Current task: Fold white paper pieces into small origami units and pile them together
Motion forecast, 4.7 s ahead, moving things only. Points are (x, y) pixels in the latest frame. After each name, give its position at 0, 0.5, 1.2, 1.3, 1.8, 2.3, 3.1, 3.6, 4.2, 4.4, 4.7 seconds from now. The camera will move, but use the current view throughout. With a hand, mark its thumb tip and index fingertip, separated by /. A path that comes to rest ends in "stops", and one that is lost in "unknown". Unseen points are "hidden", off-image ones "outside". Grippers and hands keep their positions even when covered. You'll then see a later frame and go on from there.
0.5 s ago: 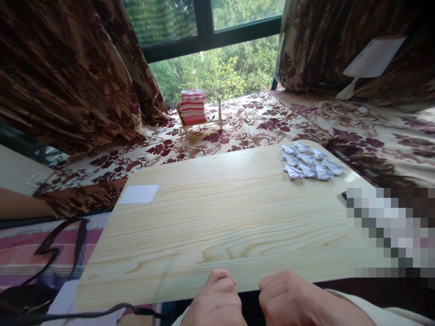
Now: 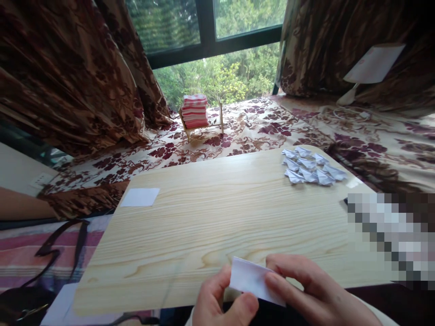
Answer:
white folded paper piece: (254, 280) (242, 274) (244, 279) (245, 278) (246, 278) (249, 275) (247, 270) (244, 266) (243, 267) (243, 267) (241, 255)
left hand: (243, 285)/(246, 290) (251, 280)/(252, 282) (250, 283)/(256, 287) (251, 283)/(256, 287) (249, 277)/(253, 285) (249, 277)/(258, 271) (248, 263)/(257, 258) (240, 260)/(250, 255) (240, 260)/(249, 255) (243, 262)/(252, 256) (227, 250)/(230, 259)
right hand: (265, 275)/(281, 302) (259, 272)/(245, 272) (263, 275)/(250, 285) (264, 277)/(251, 289) (255, 272)/(251, 290) (254, 272)/(244, 270) (257, 262)/(245, 248) (255, 260)/(238, 247) (254, 260)/(236, 248) (256, 261)/(244, 260) (266, 239)/(263, 243)

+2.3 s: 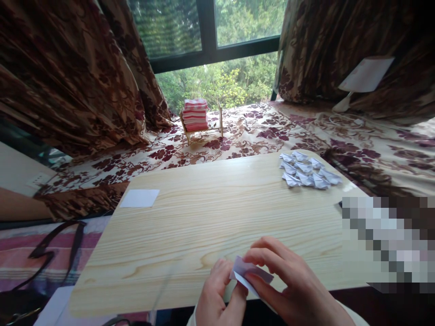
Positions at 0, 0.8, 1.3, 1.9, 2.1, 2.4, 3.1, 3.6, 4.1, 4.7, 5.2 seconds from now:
white folded paper piece: (247, 274) (246, 269) (243, 266) (242, 267) (242, 267) (240, 256) (245, 261) (245, 266) (243, 268) (242, 269) (241, 271)
left hand: (248, 277)/(257, 271) (247, 262)/(255, 258) (240, 260)/(249, 256) (240, 260)/(248, 255) (242, 262)/(251, 257) (226, 250)/(230, 260) (236, 271)/(244, 255) (244, 280)/(245, 258) (242, 280)/(245, 261) (242, 282)/(242, 260) (239, 283)/(241, 261)
right hand: (253, 271)/(243, 269) (255, 261)/(244, 248) (254, 260)/(237, 246) (253, 260)/(235, 247) (255, 260)/(243, 260) (264, 239)/(261, 244) (253, 242)/(253, 249) (248, 243)/(245, 250) (252, 261)/(247, 267) (249, 266)/(241, 263) (251, 271)/(242, 266)

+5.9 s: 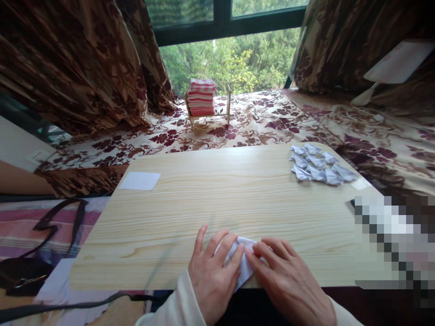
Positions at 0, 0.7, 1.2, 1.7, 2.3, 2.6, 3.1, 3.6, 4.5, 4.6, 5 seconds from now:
white folded paper piece: (243, 263) (256, 263) (260, 261) (259, 259) (259, 257) (258, 260) stops
right hand: (256, 261)/(245, 255) (256, 255)/(252, 247) (273, 242)/(254, 233) (259, 253)/(246, 234) (277, 221)/(261, 214) (263, 243)/(257, 238) (258, 242)/(263, 247) (258, 243)/(265, 247) (265, 258)/(259, 252) (267, 258)/(256, 248) (258, 253)/(246, 236)

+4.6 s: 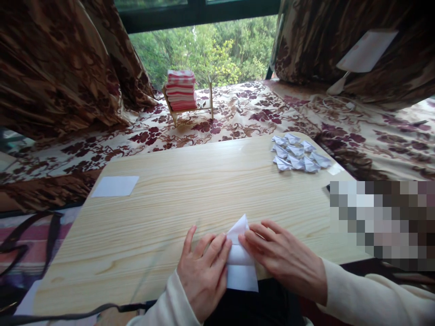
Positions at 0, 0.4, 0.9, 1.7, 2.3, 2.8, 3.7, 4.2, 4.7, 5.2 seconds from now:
white folded paper piece: (241, 256) (237, 258) (238, 255) (238, 260) (235, 269) (230, 263) (228, 253) (229, 253) (230, 247) (224, 245)
left hand: (227, 264)/(233, 244) (225, 259)/(229, 241) (225, 258)/(230, 240) (225, 247)/(225, 244) (218, 235)/(220, 253) (214, 230)/(217, 248) (212, 227)/(220, 235) (210, 230)/(211, 252) (212, 240)/(223, 250) (207, 245)/(212, 245)
right hand: (249, 254)/(239, 246) (241, 250)/(228, 235) (251, 221)/(238, 207) (242, 237)/(239, 230) (226, 226)/(228, 233) (224, 239)/(220, 247) (221, 240)/(214, 241) (230, 226)/(219, 225) (227, 228)/(225, 238) (229, 224)/(229, 230)

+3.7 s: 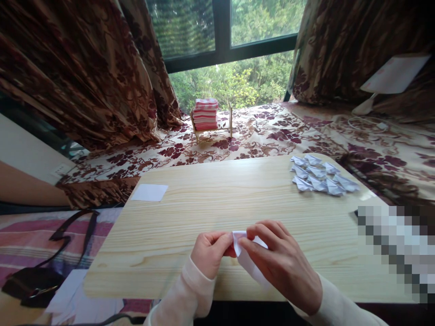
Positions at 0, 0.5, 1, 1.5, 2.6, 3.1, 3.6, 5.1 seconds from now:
white folded paper piece: (251, 259) (252, 259) (254, 252) (249, 249) (255, 265) (256, 274) (261, 282) (259, 317)
left hand: (236, 234)/(243, 243) (234, 236)/(235, 256) (238, 243)/(247, 255) (234, 246)/(239, 246) (238, 253)/(246, 262) (238, 247)/(242, 258) (242, 243)/(238, 255) (236, 305)/(208, 322)
right hand: (246, 245)/(239, 245) (253, 235)/(243, 233) (251, 235)/(249, 243) (253, 231)/(253, 237) (254, 234)/(254, 246) (249, 237)/(250, 247) (251, 240)/(271, 263) (279, 302)/(314, 325)

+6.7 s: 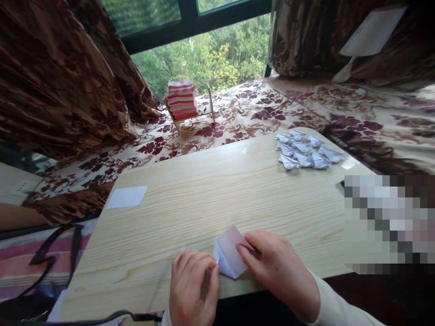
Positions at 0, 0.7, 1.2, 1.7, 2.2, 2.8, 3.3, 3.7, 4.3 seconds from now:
white folded paper piece: (230, 253) (232, 259) (224, 265) (223, 266) (225, 265) (226, 263) (227, 259) (226, 262) (232, 266)
left hand: (212, 268)/(218, 271) (222, 282)/(227, 264) (221, 283)/(227, 264) (222, 284)/(226, 265) (219, 286)/(226, 267) (221, 285)/(228, 266) (224, 274)/(232, 256) (221, 264)/(225, 247) (225, 280)/(230, 258)
right hand: (241, 245)/(251, 262) (231, 236)/(227, 241) (224, 277)/(229, 280) (227, 276)/(230, 279) (236, 278)/(230, 280) (240, 281)/(225, 271) (238, 277)/(225, 271) (238, 279)/(225, 272) (259, 264)/(237, 266)

